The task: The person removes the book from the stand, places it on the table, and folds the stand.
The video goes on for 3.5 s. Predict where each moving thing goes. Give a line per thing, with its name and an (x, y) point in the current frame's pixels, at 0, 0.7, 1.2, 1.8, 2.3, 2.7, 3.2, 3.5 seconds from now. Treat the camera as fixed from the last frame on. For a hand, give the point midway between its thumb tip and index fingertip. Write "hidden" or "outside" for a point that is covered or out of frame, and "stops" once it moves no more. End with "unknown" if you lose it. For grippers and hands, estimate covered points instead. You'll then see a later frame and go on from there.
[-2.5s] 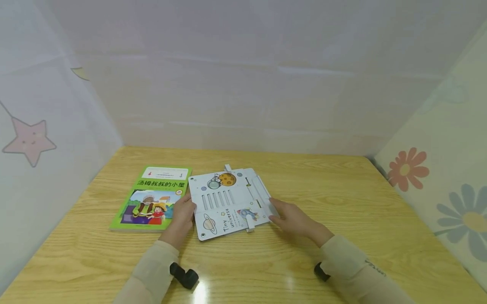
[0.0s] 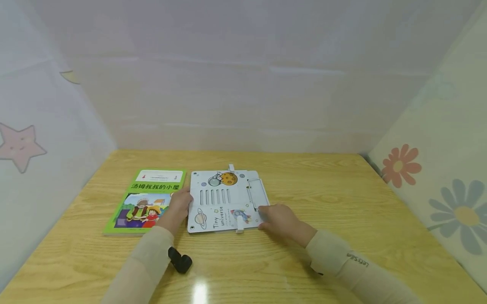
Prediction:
right hand: (263, 220) (264, 224) (259, 223) (243, 227) (243, 226) (243, 224) (244, 189) (245, 170)

